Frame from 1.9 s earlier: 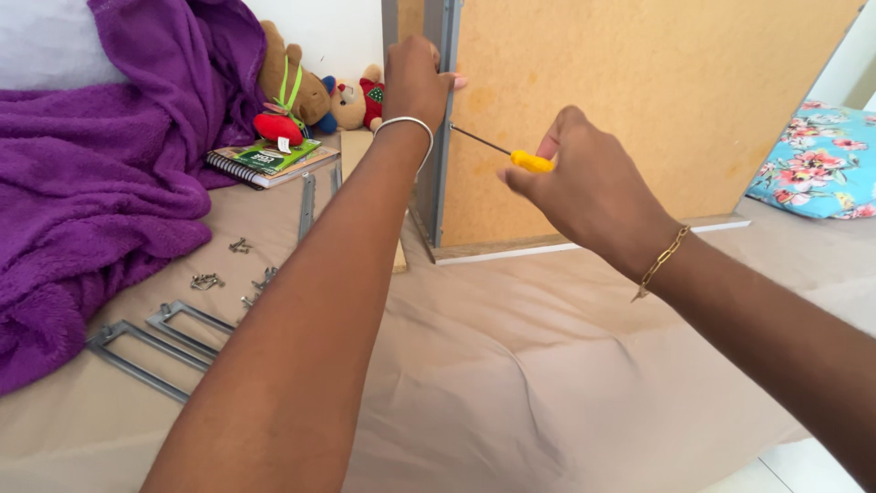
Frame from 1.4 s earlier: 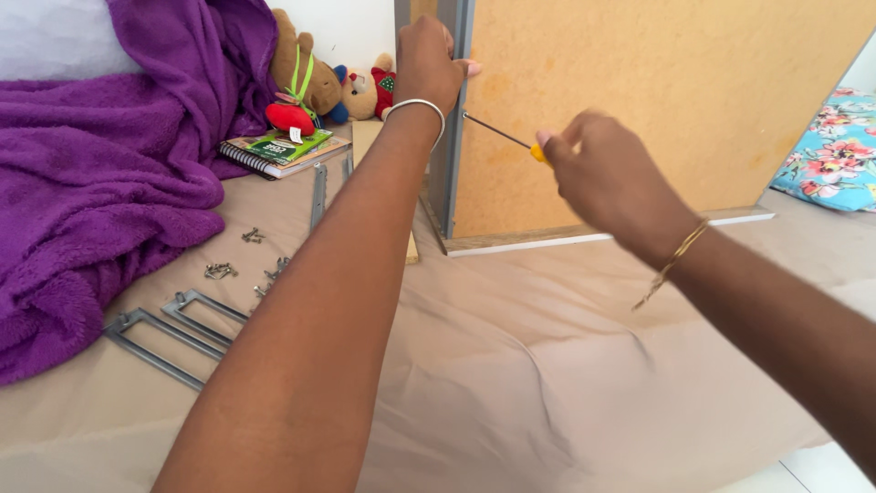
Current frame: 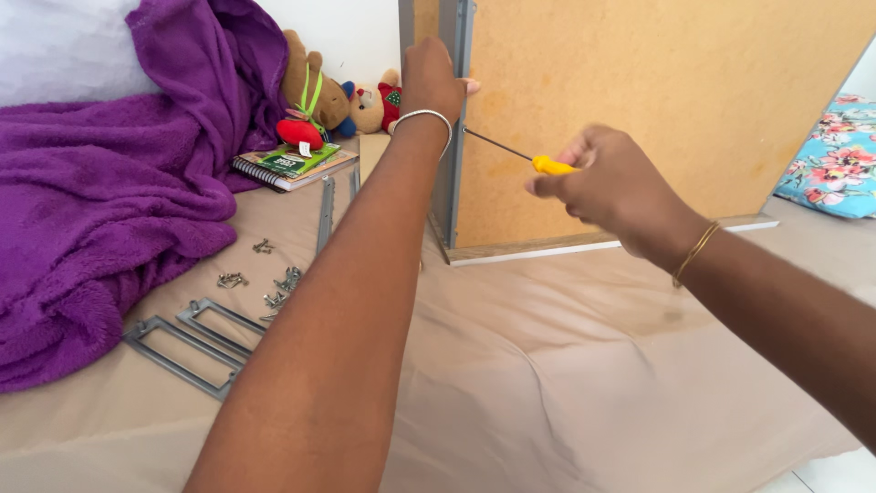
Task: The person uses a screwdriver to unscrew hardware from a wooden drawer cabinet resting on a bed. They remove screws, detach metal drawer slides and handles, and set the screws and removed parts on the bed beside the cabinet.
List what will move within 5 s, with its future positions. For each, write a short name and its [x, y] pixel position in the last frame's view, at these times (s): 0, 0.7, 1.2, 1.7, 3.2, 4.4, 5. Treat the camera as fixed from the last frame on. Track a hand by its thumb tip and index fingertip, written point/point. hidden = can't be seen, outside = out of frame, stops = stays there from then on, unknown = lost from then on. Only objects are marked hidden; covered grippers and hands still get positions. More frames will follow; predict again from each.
yellow-handled screwdriver: [543, 164] [540, 161] [553, 169] [527, 166] [523, 159] [518, 167] [561, 274]
left hand: [483, 79]/[447, 71] [481, 78]/[444, 52] [484, 76]/[446, 51] [484, 72]/[446, 43] [485, 75]/[449, 50] [492, 62]/[447, 34] [265, 200]/[271, 201]
right hand: [538, 182]/[563, 175] [533, 165]/[560, 153] [528, 153]/[565, 175] [531, 165]/[550, 203] [514, 159]/[552, 195] [508, 166]/[540, 200] [569, 278]/[558, 269]

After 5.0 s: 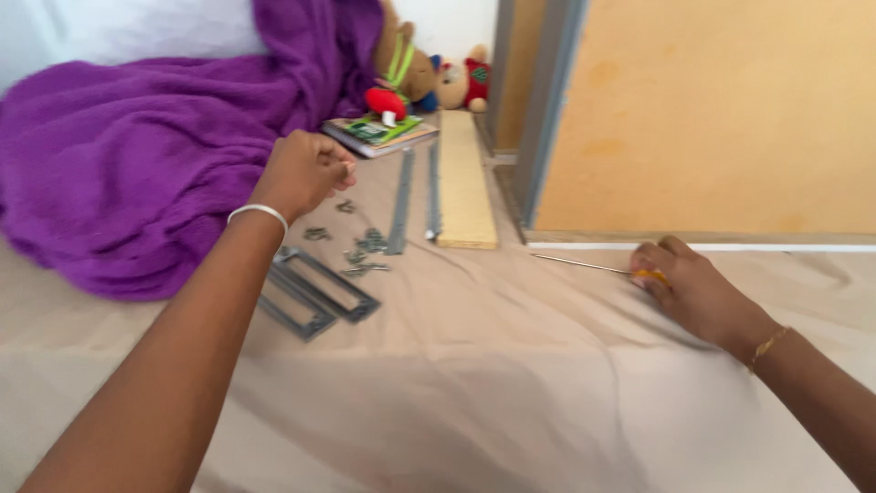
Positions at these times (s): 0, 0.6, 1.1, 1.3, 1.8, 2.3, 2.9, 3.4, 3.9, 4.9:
small metal screw: hidden hidden hidden [383, 220] [560, 225] [549, 218] [546, 216] stops
left hand: [347, 165]/[352, 167] [267, 178]/[294, 188] [242, 170]/[288, 189] [240, 173]/[286, 192] [262, 190]/[287, 208] [268, 198]/[286, 211] [264, 193]/[283, 209] [267, 195]/[287, 212] [267, 193]/[287, 211] [260, 190]/[278, 208]
right hand: [648, 281]/[637, 269] [364, 229]/[365, 225] [363, 231]/[361, 235] [393, 220]/[391, 213] [566, 229]/[571, 222] [555, 220]/[559, 215] [551, 212]/[555, 213] [552, 213]/[554, 229] [555, 212]/[559, 215] [546, 212]/[553, 210]

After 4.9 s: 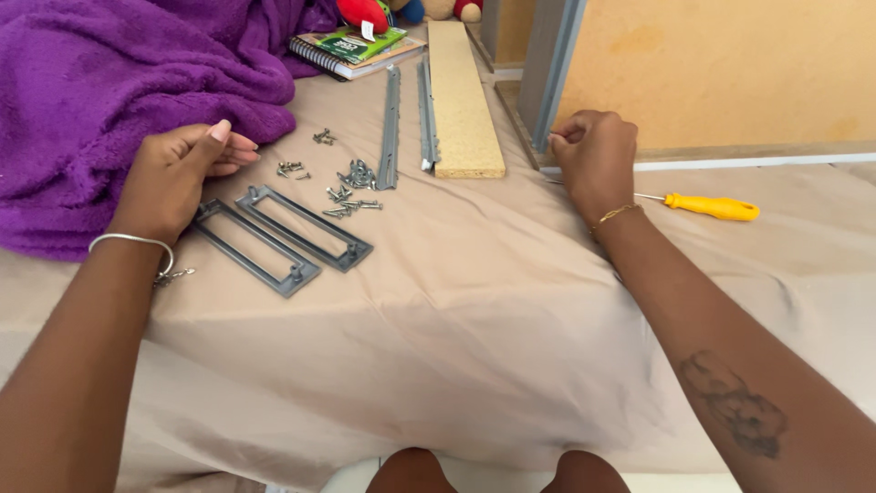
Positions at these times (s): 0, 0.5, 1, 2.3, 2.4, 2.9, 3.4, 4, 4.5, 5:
yellow-handled screwdriver: [673, 201] [673, 201] [673, 201] [666, 203] [662, 206] [651, 204] [651, 204] [651, 196] [637, 213] [631, 210]
left hand: [225, 126]/[250, 147] [455, 114]/[447, 107] [526, 154]/[534, 124] [542, 169]/[524, 119] stops
right hand: [554, 138]/[562, 135] [551, 133]/[555, 140] [561, 135]/[555, 159] [670, 223]/[685, 206] [664, 221]/[681, 207] [655, 220]/[675, 209] [652, 219]/[673, 207] [659, 192]/[655, 224] [634, 224]/[648, 212] [630, 222]/[640, 211]

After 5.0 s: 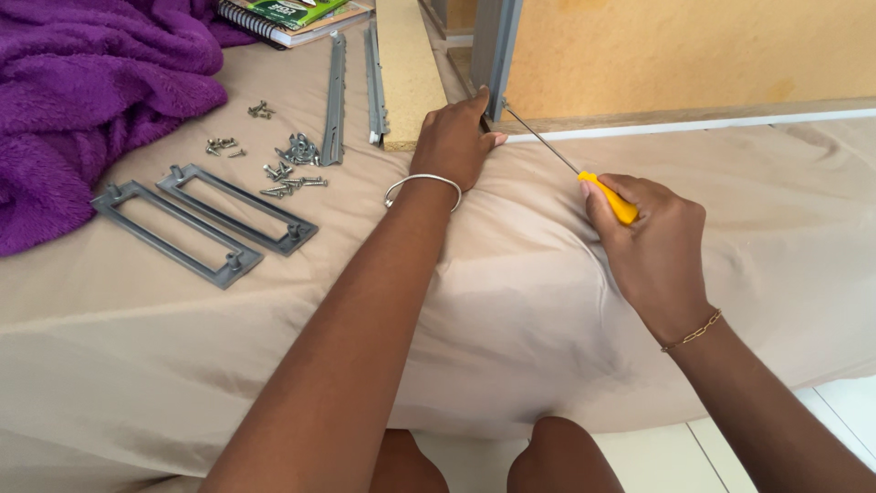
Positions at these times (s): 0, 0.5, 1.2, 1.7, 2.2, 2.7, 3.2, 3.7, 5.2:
yellow-handled screwdriver: [587, 178] [582, 174] [580, 161] [572, 163] [567, 161] [568, 166] [578, 154] [577, 160] [578, 164]
right hand: [587, 191]/[597, 179] [588, 178]/[596, 188] [572, 169]/[605, 180] [573, 178]/[600, 168] [560, 167]/[590, 165] [575, 156]/[584, 171] [573, 175]/[594, 172] [576, 165]/[600, 165] [579, 148]/[574, 187]

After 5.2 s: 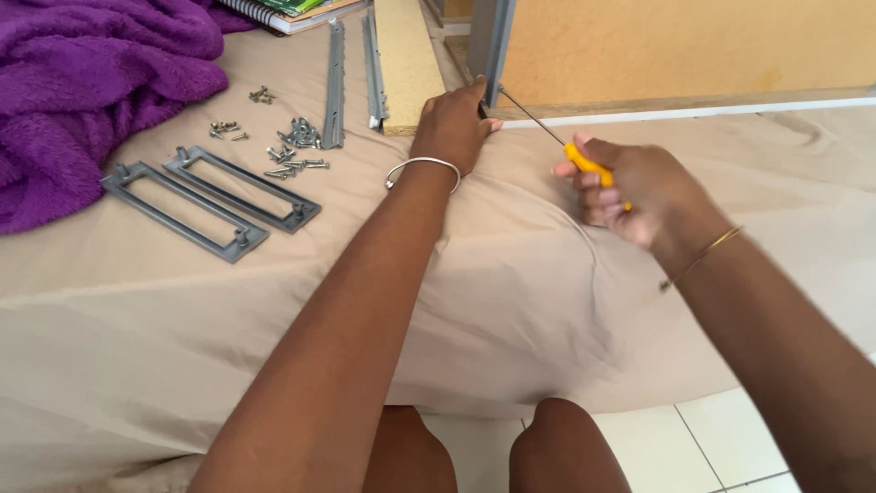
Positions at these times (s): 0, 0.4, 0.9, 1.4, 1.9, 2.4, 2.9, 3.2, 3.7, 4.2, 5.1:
yellow-handled screwdriver: [572, 152] [577, 133] [575, 137] [566, 146] [579, 144] [571, 160] [560, 135] [566, 151] [554, 150] [552, 153] [613, 144]
left hand: [497, 124]/[479, 76] [496, 125]/[478, 76] [497, 124]/[478, 75] [498, 124]/[478, 74] [498, 123]/[480, 78] [496, 122]/[478, 77] [495, 123]/[477, 77] [495, 123]/[478, 77] [494, 125]/[477, 78] [492, 126]/[474, 79] [384, 113]/[371, 65]
right hand: [573, 136]/[568, 174] [572, 149]/[597, 158] [578, 159]/[596, 155] [557, 156]/[564, 170] [575, 131]/[573, 159] [560, 143]/[564, 179] [564, 135]/[590, 171] [569, 123]/[567, 173] [553, 135]/[570, 172] [553, 134]/[566, 167] [620, 154]/[613, 145]

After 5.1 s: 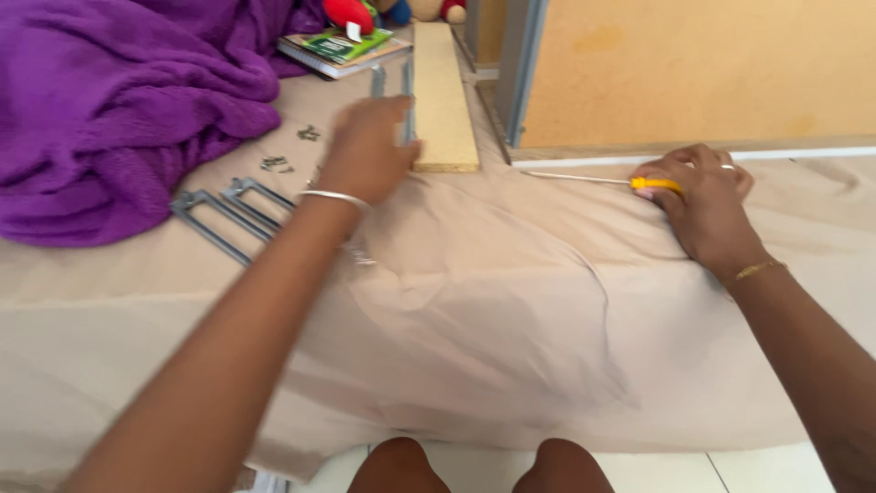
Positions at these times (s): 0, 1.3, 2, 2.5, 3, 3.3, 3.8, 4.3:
yellow-handled screwdriver: [639, 182] hidden [639, 184] [639, 184] [639, 184] [639, 184] [599, 210] outside
small metal screw: hidden [314, 167] [506, 9] outside outside outside outside outside
left hand: [417, 147]/[407, 104] [228, 136]/[245, 148] [435, 60]/[448, 84] outside outside [609, 314]/[560, 274] [500, 311]/[504, 292] [708, 328]/[731, 306]
right hand: [647, 192]/[641, 183] [327, 173]/[328, 169] [526, 7]/[525, 2] outside outside outside outside outside

